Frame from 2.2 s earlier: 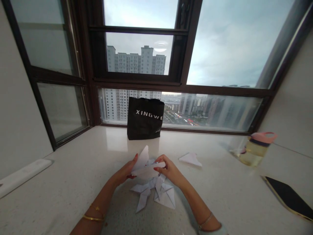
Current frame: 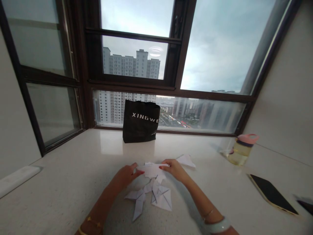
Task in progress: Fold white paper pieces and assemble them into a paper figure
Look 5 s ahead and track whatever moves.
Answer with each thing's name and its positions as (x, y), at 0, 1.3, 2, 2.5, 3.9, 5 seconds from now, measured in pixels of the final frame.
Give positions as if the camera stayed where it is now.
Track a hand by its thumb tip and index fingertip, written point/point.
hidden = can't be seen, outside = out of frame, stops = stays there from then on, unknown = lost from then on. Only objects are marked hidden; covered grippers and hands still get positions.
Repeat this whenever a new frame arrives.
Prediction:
long pointed folded white paper: (152, 168) (180, 169) (185, 169) stops
left hand: (143, 172)/(139, 176) (139, 170)/(136, 178) (138, 170)/(136, 178) (137, 170)/(136, 178) (136, 159)/(139, 175) (138, 168)/(141, 160)
right hand: (160, 168)/(161, 170) (188, 171)/(185, 169) (192, 169)/(193, 166) (191, 168)/(194, 163) (153, 164)/(153, 164) (149, 165)/(150, 159)

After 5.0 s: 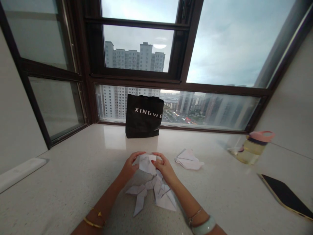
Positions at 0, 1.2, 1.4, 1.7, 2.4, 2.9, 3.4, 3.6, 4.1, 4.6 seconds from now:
small folded white paper square with flaps: (147, 164) (137, 160) (136, 158) (138, 159) (142, 160) (144, 161) (144, 162) (146, 162) (144, 161) (144, 156)
flat folded white paper square: hidden (151, 166) (152, 164) (153, 158) (156, 157) (156, 158) (156, 158) (157, 157) (156, 157) (159, 156)
left hand: (140, 164)/(144, 156) (134, 156)/(136, 155) (135, 157)/(135, 153) (136, 157)/(136, 154) (141, 159)/(143, 157) (143, 160)/(145, 157) (145, 162)/(146, 158) (145, 162)/(146, 158) (144, 162)/(145, 158) (142, 159)/(143, 157)
right hand: (152, 161)/(152, 154) (155, 168)/(157, 163) (155, 164)/(157, 162) (157, 157)/(158, 157) (161, 154)/(160, 150) (160, 154)/(159, 152) (160, 154)/(160, 151) (161, 153)/(161, 150) (161, 153)/(160, 150) (164, 152)/(163, 150)

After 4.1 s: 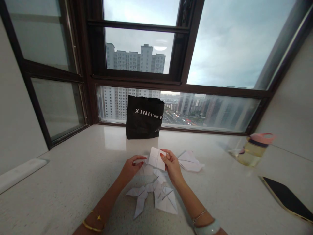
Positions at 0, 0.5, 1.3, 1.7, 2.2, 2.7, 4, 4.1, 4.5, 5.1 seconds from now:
small folded white paper square with flaps: (144, 162) (145, 157) (148, 156) (150, 157) (148, 157) (146, 157) (146, 161) (148, 162) stops
flat folded white paper square: (157, 159) (159, 157) (149, 181) stops
right hand: (161, 155)/(161, 152) (164, 153)/(164, 151) (150, 163)/(149, 160) (150, 164)/(149, 164) (150, 162)/(149, 164) (151, 161)/(149, 161) (150, 163)/(147, 163) (151, 162)/(149, 163) (153, 161)/(152, 162) (153, 160)/(154, 163)

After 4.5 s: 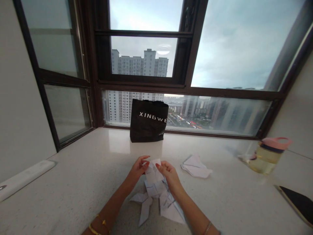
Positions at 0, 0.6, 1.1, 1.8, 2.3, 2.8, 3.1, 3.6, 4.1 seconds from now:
small folded white paper square with flaps: (154, 167) (154, 167) (154, 167) (151, 164) (152, 164) (154, 163) (154, 162) (153, 161) (150, 161)
left hand: (149, 163)/(149, 158) (151, 165)/(153, 161) (151, 165)/(153, 163) (147, 162)/(150, 159) (151, 174)/(154, 161) (153, 169)/(152, 162) (155, 171)/(154, 164) (152, 167)/(151, 165) (147, 163)/(146, 164)
right hand: (157, 165)/(157, 167) (158, 165)/(159, 167) (159, 164)/(159, 167) (159, 163)/(160, 160) (153, 172)/(152, 170) (156, 167)/(155, 169) (156, 166)/(154, 167) (158, 165)/(155, 165) (156, 165)/(155, 163)

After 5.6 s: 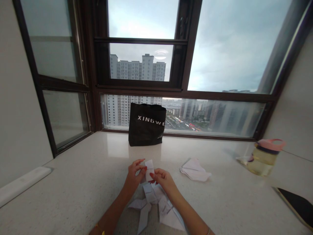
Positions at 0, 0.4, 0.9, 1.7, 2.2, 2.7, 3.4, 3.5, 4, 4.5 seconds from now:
left hand: (145, 168)/(147, 171) (148, 171)/(147, 174) (148, 170)/(148, 174) (148, 173)/(148, 171) stops
right hand: (150, 173)/(150, 176) (153, 171)/(153, 171) (151, 176)/(149, 170) (154, 171)/(152, 168) (153, 172)/(151, 168) (152, 174)/(149, 169) (153, 173)/(152, 166) (153, 173)/(151, 167) (151, 175)/(150, 169) (153, 173)/(151, 170)

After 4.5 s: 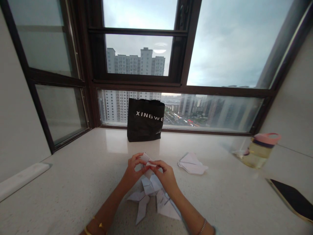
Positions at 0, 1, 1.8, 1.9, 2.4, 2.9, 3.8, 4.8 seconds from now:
flat folded white paper square: (151, 185) (151, 185) (151, 185) (151, 185) (151, 185) (151, 185) (151, 185) (156, 161)
left hand: (148, 167)/(147, 168) (148, 167)/(147, 167) (146, 167)/(146, 164) (146, 167)/(146, 166) (145, 167)/(145, 168) (145, 164)/(145, 164) (146, 163)/(145, 156) (140, 160)/(140, 155)
right hand: (151, 167)/(149, 164) (152, 166)/(149, 162) (150, 168)/(148, 169) (150, 168)/(148, 169) (150, 168)/(148, 170) (150, 167)/(149, 168) (154, 165)/(158, 157) (159, 159)/(161, 163)

